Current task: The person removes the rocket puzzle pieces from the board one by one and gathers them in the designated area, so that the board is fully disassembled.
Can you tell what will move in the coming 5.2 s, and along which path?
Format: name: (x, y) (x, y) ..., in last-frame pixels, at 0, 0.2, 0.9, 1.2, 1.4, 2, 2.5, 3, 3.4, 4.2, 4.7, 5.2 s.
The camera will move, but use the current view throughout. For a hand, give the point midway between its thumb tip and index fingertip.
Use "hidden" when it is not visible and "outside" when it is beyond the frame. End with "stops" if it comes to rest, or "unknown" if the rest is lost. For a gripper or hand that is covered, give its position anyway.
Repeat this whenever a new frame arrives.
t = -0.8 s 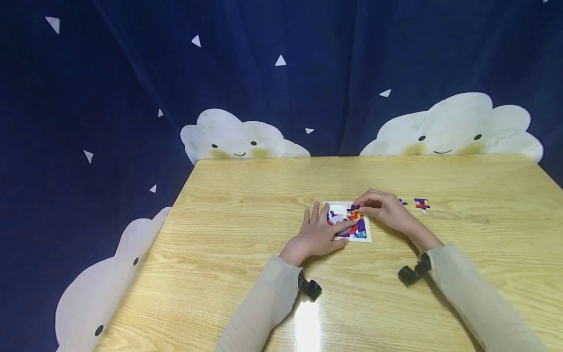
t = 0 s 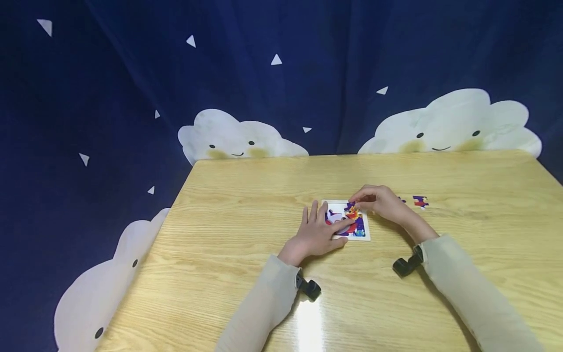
purple and orange corner puzzle piece: (353, 207) (354, 205) (360, 204) (366, 203) (372, 202) (393, 200) (407, 199) (420, 198) (432, 200) (445, 201) stops
right hand: (355, 203) (357, 201) (363, 200) (370, 199) (375, 197) (396, 195) (409, 193) (423, 193) (433, 194) (447, 195) stops

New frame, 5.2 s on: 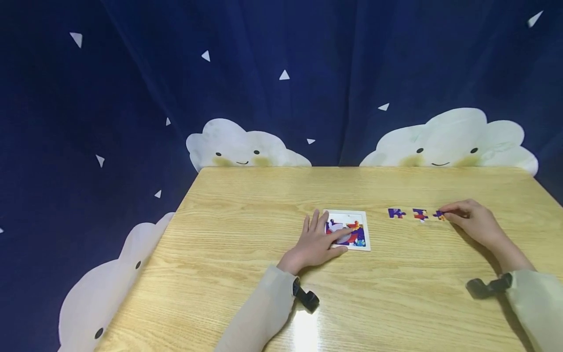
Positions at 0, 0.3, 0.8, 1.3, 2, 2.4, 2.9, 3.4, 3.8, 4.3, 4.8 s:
right hand: (444, 211) (438, 206) (374, 211) (342, 216) (337, 220) (336, 220) stops

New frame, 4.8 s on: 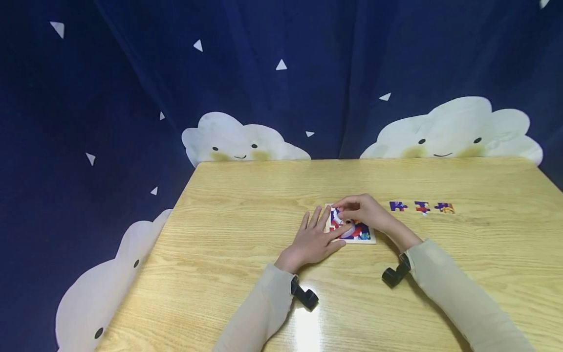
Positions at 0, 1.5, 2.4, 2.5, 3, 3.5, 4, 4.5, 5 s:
purple, white and red puzzle piece: (339, 216) (371, 220) (398, 226) (400, 226) (403, 226) (402, 228) (403, 230) hidden hidden
right hand: (337, 211) (372, 211) (399, 218) (401, 218) (403, 219) (401, 222) (384, 215) (355, 213) (353, 217)

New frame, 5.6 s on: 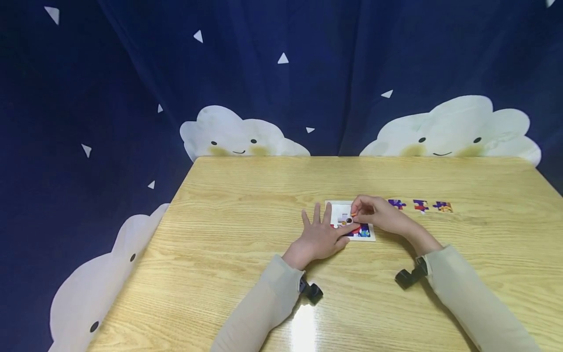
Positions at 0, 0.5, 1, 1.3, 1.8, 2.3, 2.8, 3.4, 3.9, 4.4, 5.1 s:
white puzzle piece with rocket porthole: (347, 219) (346, 219) (346, 219) (346, 219) (346, 219) (346, 214) (351, 216) (365, 216) (382, 218) (399, 219) (418, 224)
right hand: (355, 216) (353, 215) (352, 214) (352, 214) (353, 214) (352, 208) (357, 208) (370, 208) (388, 210) (405, 212) (424, 215)

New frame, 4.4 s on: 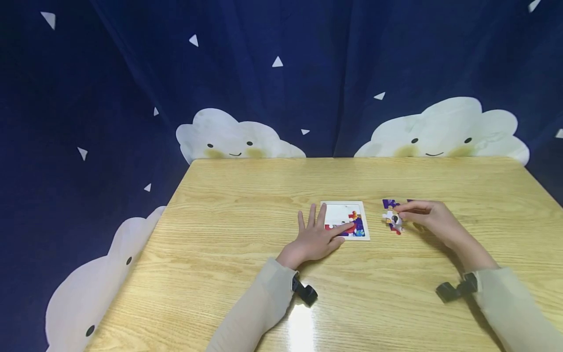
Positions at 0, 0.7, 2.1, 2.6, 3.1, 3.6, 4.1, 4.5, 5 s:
white puzzle piece with rocket porthole: (392, 218) (411, 223) (416, 222) stops
right hand: (399, 211) (418, 214) (420, 219) (413, 218) (375, 215) (358, 216) stops

